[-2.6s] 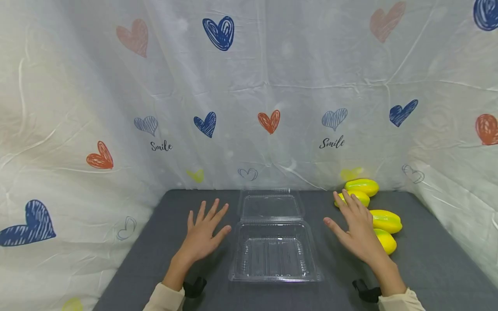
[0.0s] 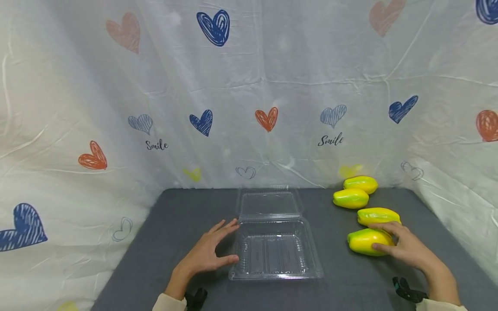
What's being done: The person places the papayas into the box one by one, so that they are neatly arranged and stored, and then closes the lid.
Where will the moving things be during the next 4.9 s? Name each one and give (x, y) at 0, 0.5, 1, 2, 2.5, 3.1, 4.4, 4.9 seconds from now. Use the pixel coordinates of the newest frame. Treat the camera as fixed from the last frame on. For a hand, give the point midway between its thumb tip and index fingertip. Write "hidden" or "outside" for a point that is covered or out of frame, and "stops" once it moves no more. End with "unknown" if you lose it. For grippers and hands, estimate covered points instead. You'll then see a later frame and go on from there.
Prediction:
yellow-green papaya: (370, 242) (370, 242) (364, 241) (336, 229) (323, 226) (301, 231) (265, 234) (259, 236)
right hand: (368, 237) (365, 239) (360, 233) (335, 225) (323, 222) (302, 228) (265, 233) (257, 234)

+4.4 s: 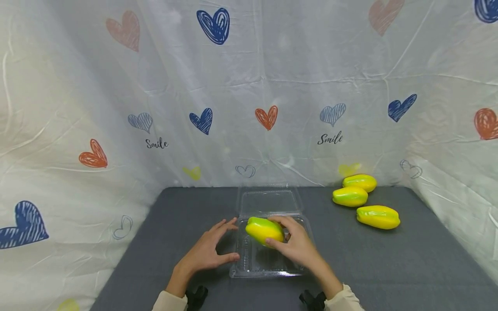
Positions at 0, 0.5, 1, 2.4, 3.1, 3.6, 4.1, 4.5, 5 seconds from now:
yellow-green papaya: (265, 232) (259, 234) (255, 232) stops
right hand: (265, 231) (257, 232) (254, 231) (259, 228) (280, 222) (301, 214) (323, 213) (337, 212) (359, 208)

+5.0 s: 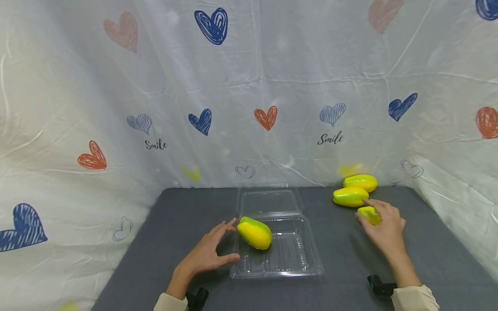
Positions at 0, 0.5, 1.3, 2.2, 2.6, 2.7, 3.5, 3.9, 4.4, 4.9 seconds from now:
yellow-green papaya: (375, 216) (377, 216) (378, 217) (378, 221) (376, 220) (375, 220) (351, 216) (334, 213) (311, 212) (294, 216)
right hand: (359, 208) (371, 208) (376, 212) (374, 220) (372, 220) (371, 220) (350, 213) (334, 212) (313, 211) (295, 217)

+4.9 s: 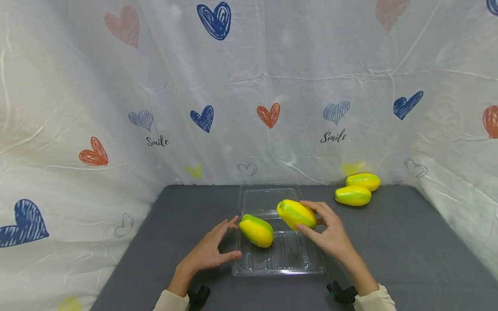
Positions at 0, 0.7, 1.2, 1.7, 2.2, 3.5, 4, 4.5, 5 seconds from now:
yellow-green papaya: (296, 215) (264, 243) (258, 253) stops
right hand: (297, 215) (262, 242) (255, 252) (255, 253) (255, 255) (268, 237) (280, 228) (303, 217) (323, 208)

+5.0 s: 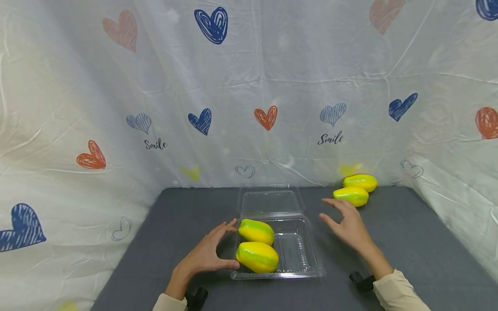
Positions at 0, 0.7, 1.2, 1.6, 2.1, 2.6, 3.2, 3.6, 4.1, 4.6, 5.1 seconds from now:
yellow-green papaya: (351, 196) (351, 196) (349, 196) (349, 197) (350, 200) (350, 201) (346, 200) (336, 203) (316, 205) (302, 213) (295, 217)
right hand: (321, 209) (339, 202) (345, 196) (350, 195) (351, 199) (348, 200) (344, 199) (333, 201) (316, 204) (302, 212) (295, 217)

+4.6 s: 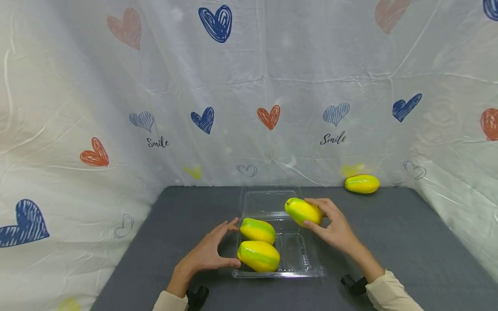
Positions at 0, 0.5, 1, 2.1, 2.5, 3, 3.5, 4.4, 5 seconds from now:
yellow-green papaya: (304, 213) (297, 217) (293, 222) (290, 230) stops
right hand: (304, 212) (297, 217) (292, 222) (287, 229) (287, 229) (288, 229) (291, 227) (311, 217) (332, 211)

